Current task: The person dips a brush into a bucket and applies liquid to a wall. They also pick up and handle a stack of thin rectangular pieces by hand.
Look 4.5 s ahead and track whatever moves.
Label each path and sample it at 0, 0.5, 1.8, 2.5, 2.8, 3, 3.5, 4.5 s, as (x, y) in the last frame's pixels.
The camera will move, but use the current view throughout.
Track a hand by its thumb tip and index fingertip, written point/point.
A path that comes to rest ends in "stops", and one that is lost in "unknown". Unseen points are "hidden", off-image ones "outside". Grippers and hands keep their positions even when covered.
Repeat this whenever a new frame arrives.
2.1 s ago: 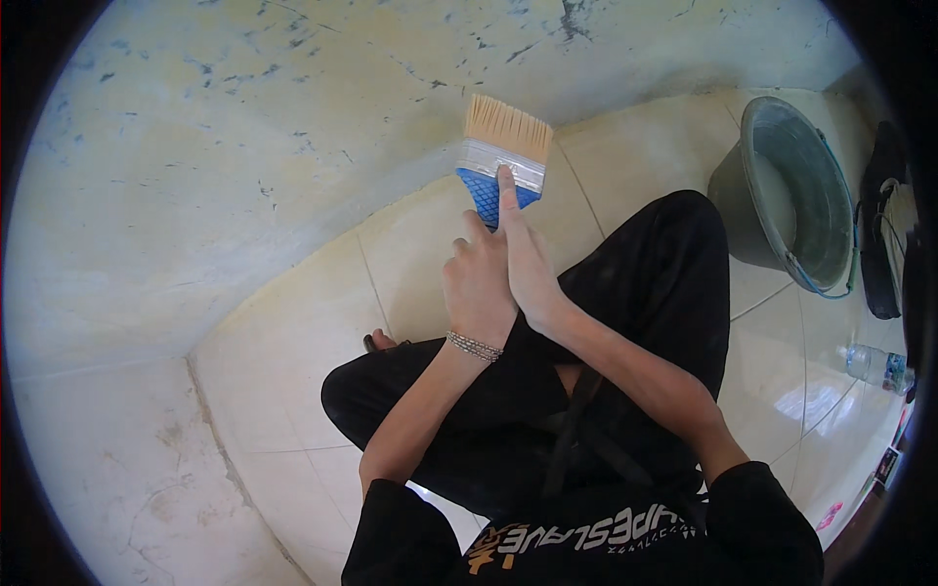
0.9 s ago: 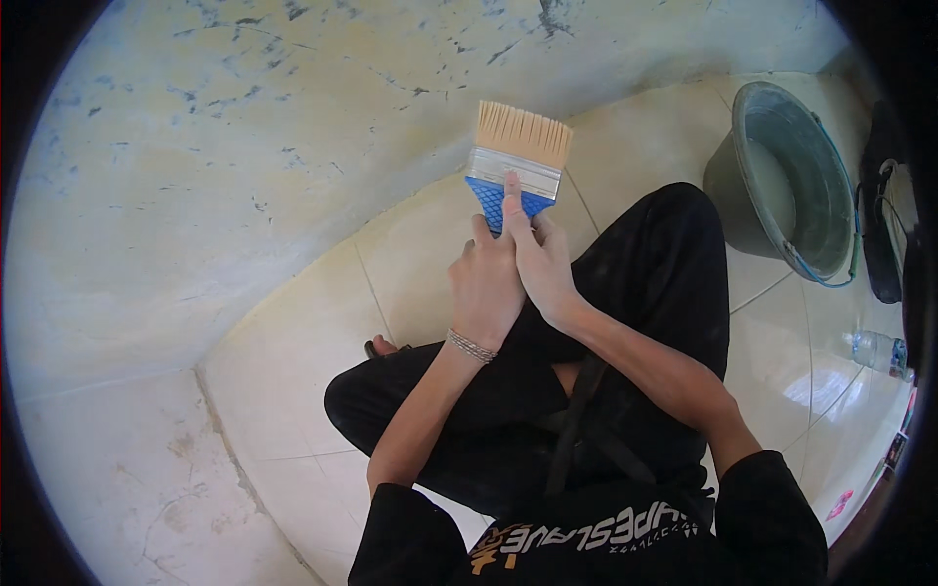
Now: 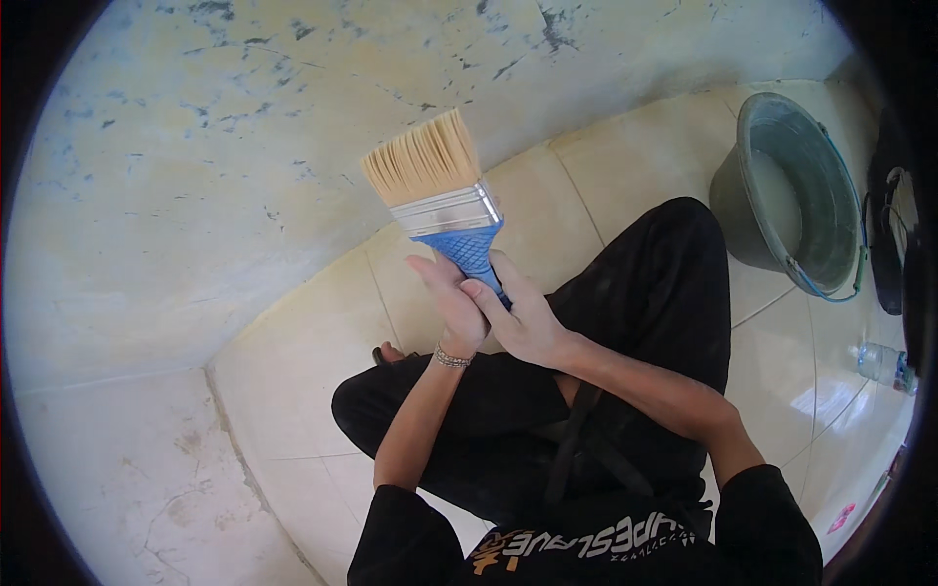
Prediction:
wide paintbrush with blue handle: (448, 217) (544, 159) (474, 210) (440, 113) (502, 124) (480, 152) (514, 45) (668, 25)
left hand: (408, 250)/(461, 205) (370, 244)/(490, 186) (515, 253)/(523, 248) (440, 215)/(448, 203) (475, 250)/(471, 243) (488, 255)/(476, 250) (482, 248)/(471, 254) (494, 250)/(478, 250)
right hand: (471, 285)/(465, 253) (518, 233)/(513, 228) (484, 271)/(481, 275) (462, 175)/(465, 194) (503, 156)/(512, 197) (481, 196)/(488, 226) (532, 101)/(528, 83) (630, 71)/(624, 56)

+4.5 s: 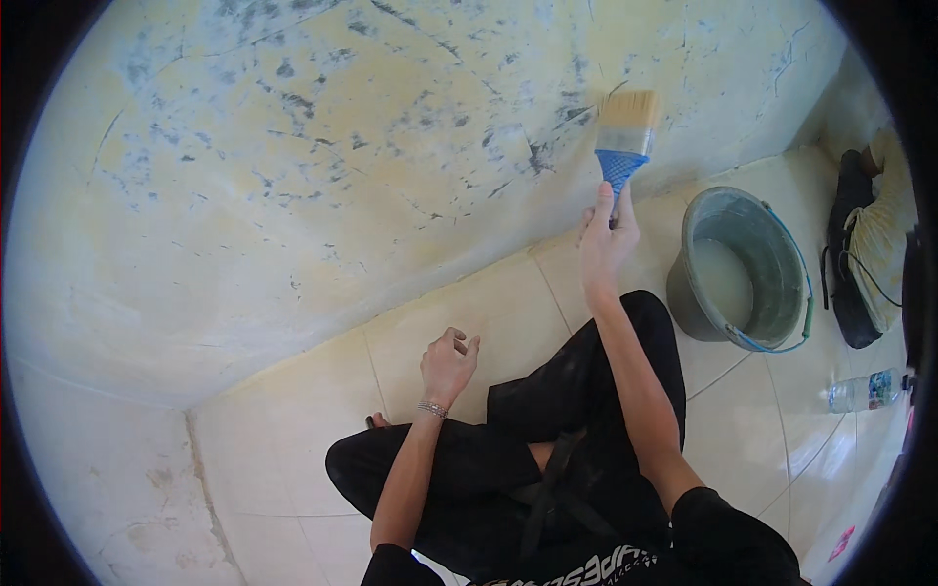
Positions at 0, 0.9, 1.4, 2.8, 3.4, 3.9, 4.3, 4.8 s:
wide paintbrush with blue handle: (623, 148) (638, 135) (451, 262) (441, 287) (516, 217) (488, 254) (451, 288) (421, 334)
left hand: (476, 341)/(462, 341) (475, 342)/(461, 342) (474, 346)/(460, 343) (473, 345)/(460, 344) (468, 345)/(455, 347) (470, 344)/(458, 345) (421, 319)/(442, 312) (450, 351)/(406, 300)
right hand: (590, 192)/(588, 178) (616, 185)/(627, 169) (466, 308)/(473, 278) (471, 313)/(475, 296) (525, 266)/(532, 256) (494, 297)/(504, 278) (464, 333)/(463, 330) (445, 358)/(449, 336)

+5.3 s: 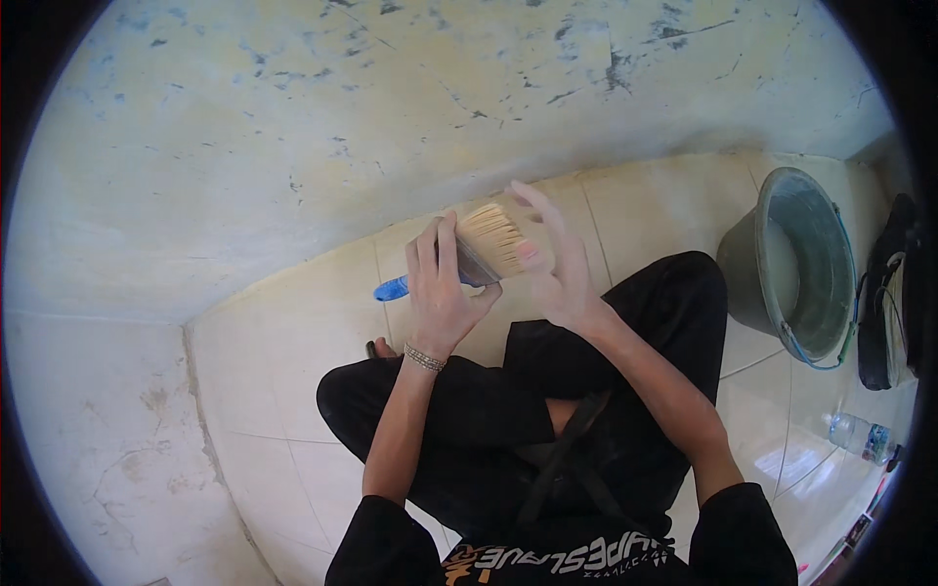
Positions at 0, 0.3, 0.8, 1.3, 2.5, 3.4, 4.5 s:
wide paintbrush with blue handle: (469, 261) (482, 264) (488, 264) (495, 273) (487, 275) (453, 261) (473, 264)
left hand: (490, 277)/(450, 211) (495, 279)/(484, 225) (501, 284)/(480, 223) (510, 297)/(488, 230) (513, 297)/(475, 229) (495, 275)/(410, 218) (508, 284)/(440, 220)
right hand: (513, 243)/(522, 192) (497, 251)/(517, 194) (540, 192)/(495, 224) (541, 189)/(481, 227) (528, 201)/(514, 223) (493, 253)/(505, 258) (493, 253)/(499, 256)

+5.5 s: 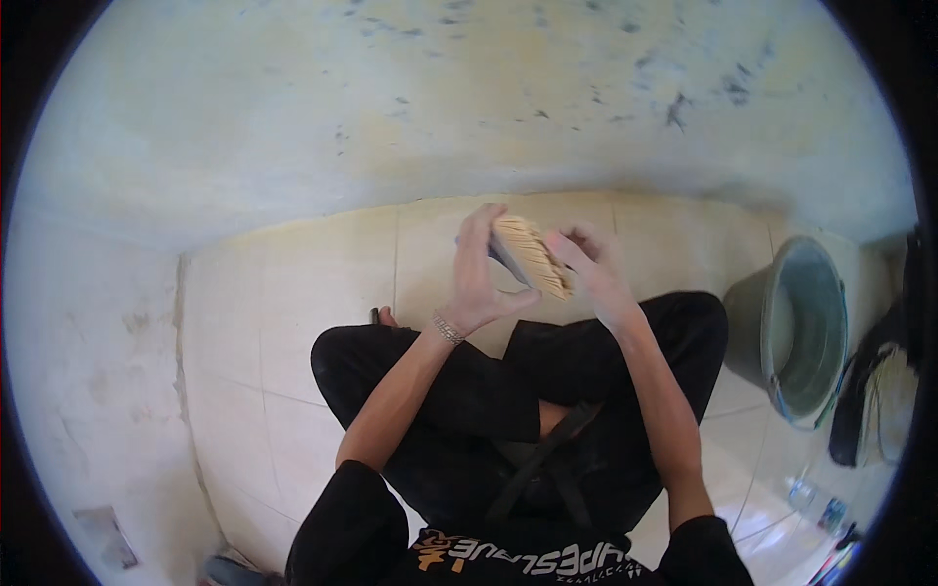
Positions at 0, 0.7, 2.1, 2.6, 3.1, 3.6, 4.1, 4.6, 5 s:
wide paintbrush with blue handle: (513, 256) (565, 223) (524, 256) (525, 254) (524, 256) (524, 257) (533, 258) (560, 241) (562, 236)
left hand: (540, 288)/(503, 209) (583, 271)/(547, 187) (544, 286)/(517, 209) (542, 287)/(517, 210) (542, 288)/(518, 210) (541, 289)/(518, 211) (547, 291)/(529, 213) (572, 280)/(549, 208) (580, 277)/(549, 196)
right hand: (549, 239)/(546, 244) (604, 208)/(601, 182) (561, 219)/(556, 238) (559, 213)/(555, 241) (557, 214)/(555, 242) (554, 216)/(550, 238) (569, 213)/(565, 237) (614, 201)/(612, 190) (612, 203)/(617, 175)

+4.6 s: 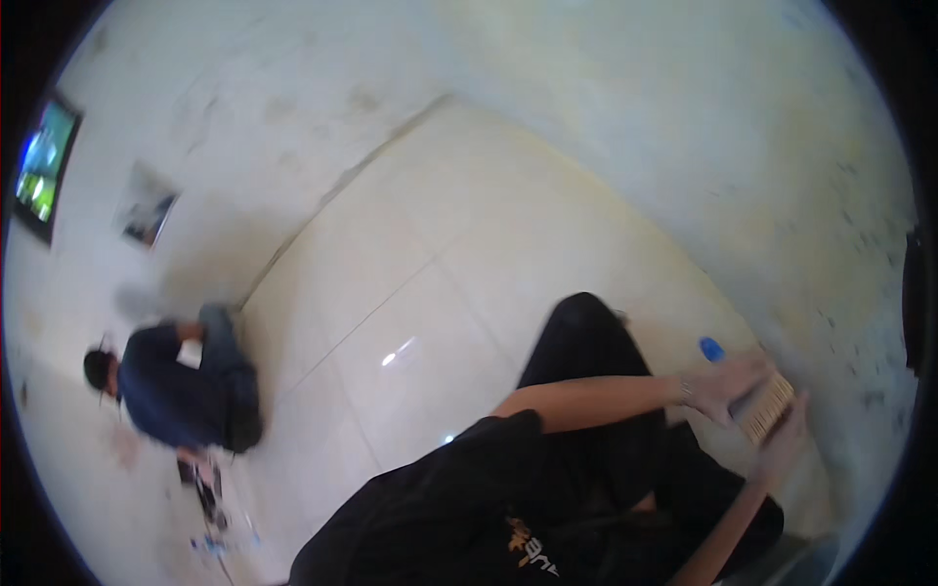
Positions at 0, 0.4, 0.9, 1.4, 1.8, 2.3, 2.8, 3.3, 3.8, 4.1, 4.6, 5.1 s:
wide paintbrush with blue handle: (753, 397) (757, 395) (768, 379) (744, 362) (742, 360) (744, 359) (746, 360) (746, 359) (748, 362) stops
left hand: (732, 428)/(769, 370) (738, 431)/(776, 363) (748, 410)/(770, 339) (741, 383)/(757, 321) (743, 380)/(755, 317) (744, 380)/(757, 319) (742, 383)/(759, 321) (740, 379)/(764, 328) (741, 381)/(766, 328) stops
right hand: (797, 405)/(797, 395) (792, 403)/(806, 388) (790, 412)/(798, 404) (768, 413)/(779, 405) (759, 415)/(767, 411) stops

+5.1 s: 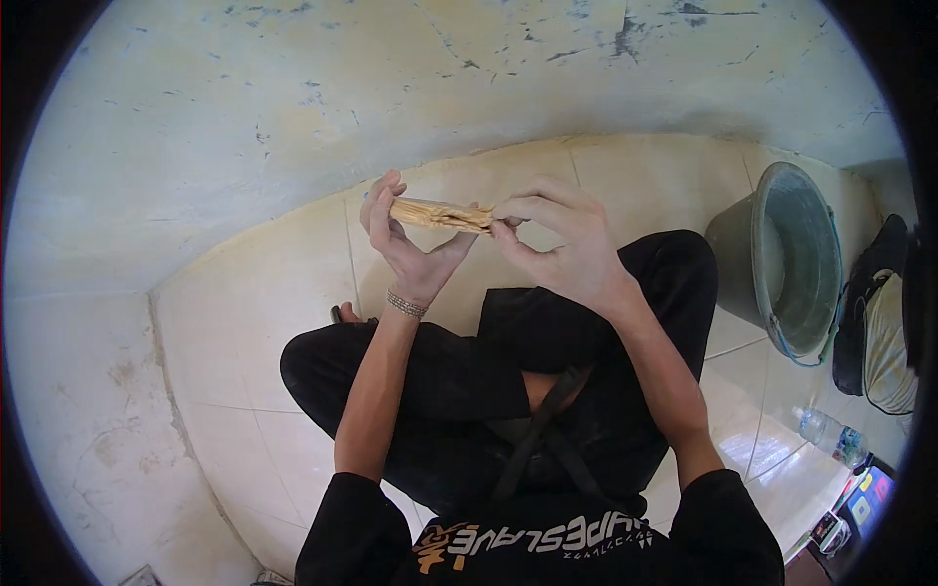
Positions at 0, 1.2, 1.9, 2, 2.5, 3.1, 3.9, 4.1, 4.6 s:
right hand: (503, 228)/(503, 216) (497, 237)/(501, 229) (497, 239)/(503, 232) (495, 241)/(502, 234) (494, 241)/(501, 235) (490, 248)/(495, 238) stops

